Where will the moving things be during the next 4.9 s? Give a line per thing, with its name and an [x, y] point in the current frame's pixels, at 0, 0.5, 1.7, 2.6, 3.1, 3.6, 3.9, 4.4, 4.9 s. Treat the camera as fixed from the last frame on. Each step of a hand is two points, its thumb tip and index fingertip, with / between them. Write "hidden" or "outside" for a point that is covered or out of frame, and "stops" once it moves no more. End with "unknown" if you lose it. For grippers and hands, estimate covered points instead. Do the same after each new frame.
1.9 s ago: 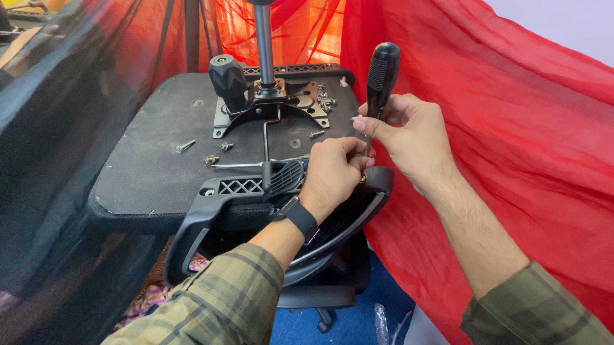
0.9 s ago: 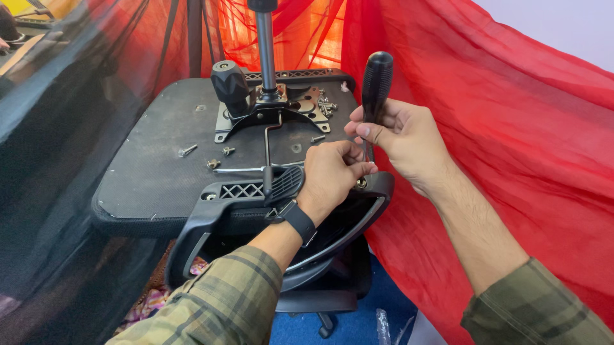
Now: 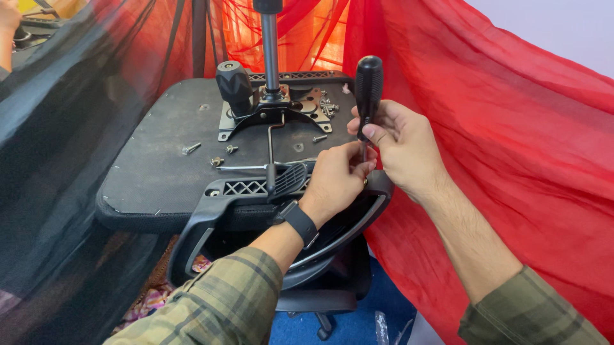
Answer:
large black-handled screwdriver: [367, 96] [381, 97] [366, 95] [387, 94] [391, 97] [382, 94] [376, 96] [383, 90] [390, 89]
left hand: [372, 163]/[370, 160] [374, 164]/[370, 160] [363, 167]/[367, 164] [361, 180]/[367, 164] [362, 180]/[366, 166] [362, 182]/[367, 169] [357, 178]/[368, 169] [364, 164]/[374, 156] [369, 164]/[367, 157]
right hand: [367, 126]/[355, 111] [360, 133]/[365, 116] [363, 132]/[357, 117] [380, 123]/[374, 108] [365, 115]/[375, 114] [368, 125]/[371, 106] [359, 131]/[369, 113] [377, 126]/[372, 101] [379, 123]/[377, 99]

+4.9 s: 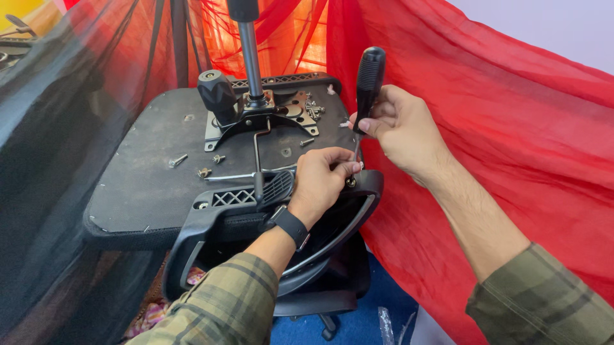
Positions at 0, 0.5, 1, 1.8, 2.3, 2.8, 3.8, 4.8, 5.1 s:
large black-handled screwdriver: [368, 88] [367, 87] [367, 91] [372, 90] [369, 82] [373, 84] [385, 84] [367, 78] [372, 80]
left hand: [356, 164]/[354, 156] [358, 163]/[353, 156] [361, 163]/[352, 162] [346, 180]/[338, 173] [350, 192]/[354, 200] [327, 198]/[327, 202] [326, 183]/[331, 194] stops
right hand: [361, 122]/[357, 99] [351, 122]/[352, 114] [347, 127]/[355, 117] [359, 130]/[348, 103] [362, 117]/[363, 100] [352, 125]/[358, 107] [358, 121]/[359, 92] [356, 113]/[362, 83] [347, 109]/[353, 90]

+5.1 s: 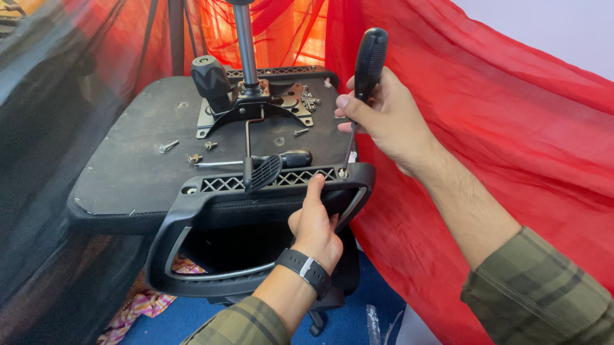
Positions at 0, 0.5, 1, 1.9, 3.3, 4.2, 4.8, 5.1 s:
large black-handled screwdriver: [367, 73] [376, 75] [366, 73] [365, 74] [351, 155] [348, 154] [357, 149] [348, 155]
right hand: [342, 101]/[349, 82] [356, 107]/[353, 87] [351, 113]/[354, 81] [346, 116]/[345, 90] [342, 175]/[345, 168] [335, 175]/[345, 174] [360, 165]/[363, 163] [336, 174]/[354, 175]

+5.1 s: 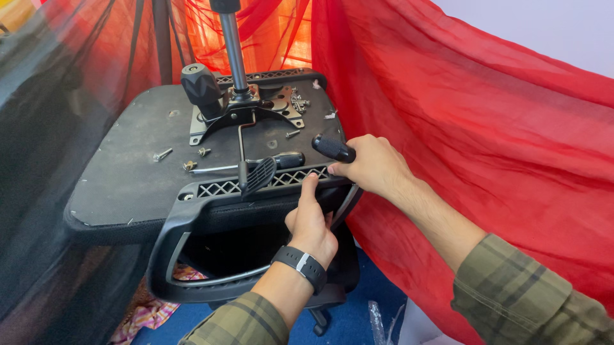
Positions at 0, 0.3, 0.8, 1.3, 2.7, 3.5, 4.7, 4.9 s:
large black-handled screwdriver: [342, 152] [340, 151] [335, 155] [335, 154] [323, 130] [315, 101] [360, 153] [358, 154]
black office chair seat with armrests: [215, 151] [215, 151] [215, 151] [215, 151] [215, 151] [151, 147] [173, 146] [181, 145]
left hand: [312, 174]/[322, 187] [312, 174]/[321, 187] [313, 175]/[323, 188] [312, 175]/[322, 188] [292, 208]/[293, 224] [218, 194]/[210, 188] [240, 218]/[224, 183] [244, 218]/[232, 178]
right hand: [332, 172]/[349, 172] [334, 170]/[334, 161] [337, 174]/[335, 168] [332, 171]/[344, 163] [321, 153]/[322, 144] [294, 112]/[304, 126] [338, 162]/[352, 175] [335, 163]/[348, 175]

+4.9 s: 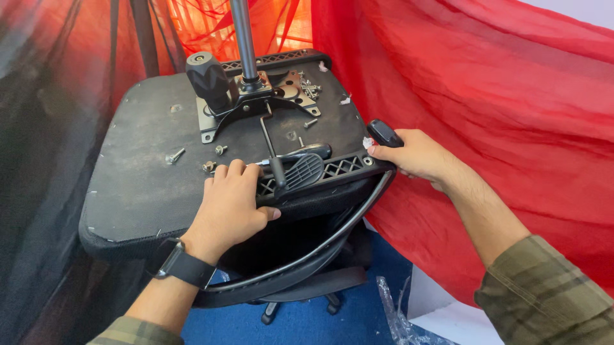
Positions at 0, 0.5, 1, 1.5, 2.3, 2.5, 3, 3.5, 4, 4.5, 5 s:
large black-handled screwdriver: [390, 138] [388, 138] [379, 139] [344, 130] [212, 193] [211, 187] [226, 187] [220, 189] [148, 95] [96, 66] [52, 48]
black office chair seat with armrests: [231, 149] [257, 150] [259, 149] [212, 147] [164, 152] [147, 146] [121, 137] [135, 133] [146, 134] [99, 123] [124, 139]
left hand: [278, 215]/[259, 174] [282, 207]/[266, 173] [200, 190]/[176, 180] [148, 164]/[137, 152] [143, 166]/[120, 149] [144, 164]/[123, 144] [141, 137]/[129, 119] [153, 116]/[158, 94] [149, 124]/[159, 96] [132, 107]/[134, 116] [152, 111]/[159, 108]
right hand: [367, 150]/[377, 160] [369, 152]/[374, 155] [372, 154]/[374, 148] [329, 151]/[344, 154] [194, 207]/[209, 186] [186, 204]/[212, 181] [201, 202]/[233, 178] [201, 203]/[233, 180] [135, 94]/[164, 104] [88, 61]/[107, 67] [52, 44]/[53, 28]

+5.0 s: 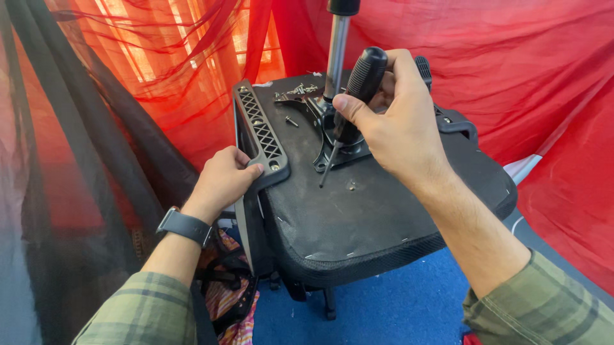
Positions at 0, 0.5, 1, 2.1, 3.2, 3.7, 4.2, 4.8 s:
large black-handled screwdriver: [358, 96] [319, 97] [332, 95] [325, 95] [312, 88] stops
black office chair seat with armrests: [365, 165] [379, 170] [392, 169] [394, 166] [388, 162] stops
left hand: [260, 168]/[247, 167] [281, 175]/[281, 190] [300, 179]/[304, 196] [312, 179]/[322, 187] [305, 176]/[268, 185] [308, 163]/[315, 155] [317, 163]/[310, 158] [312, 155]/[317, 144]
right hand: [337, 98]/[363, 72] [302, 110]/[313, 53] [315, 110]/[324, 58] [310, 103]/[306, 65] [301, 117]/[300, 102] [304, 120]/[297, 100] [298, 126]/[301, 107] [296, 127]/[296, 118]

